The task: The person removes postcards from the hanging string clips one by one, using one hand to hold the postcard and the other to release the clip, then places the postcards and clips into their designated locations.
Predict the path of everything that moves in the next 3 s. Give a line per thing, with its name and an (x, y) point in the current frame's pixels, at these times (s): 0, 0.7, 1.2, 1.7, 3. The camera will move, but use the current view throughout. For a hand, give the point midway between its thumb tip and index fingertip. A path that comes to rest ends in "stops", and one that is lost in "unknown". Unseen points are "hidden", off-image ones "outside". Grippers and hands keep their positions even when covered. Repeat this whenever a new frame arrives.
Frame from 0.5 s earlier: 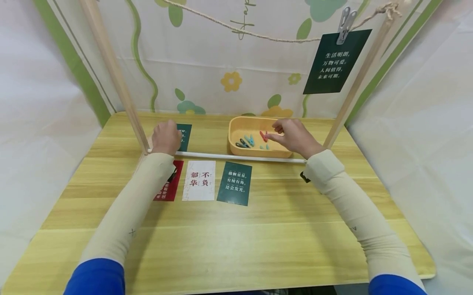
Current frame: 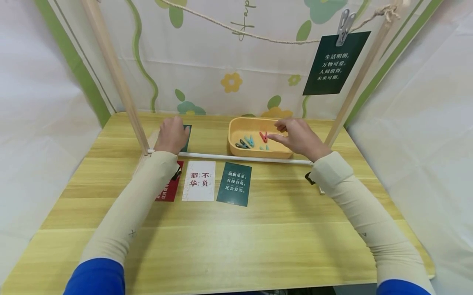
left hand: (182, 130) (199, 123) (214, 117) (229, 114) (264, 106)
right hand: (272, 132) (280, 124) (285, 116) (294, 107) (338, 56)

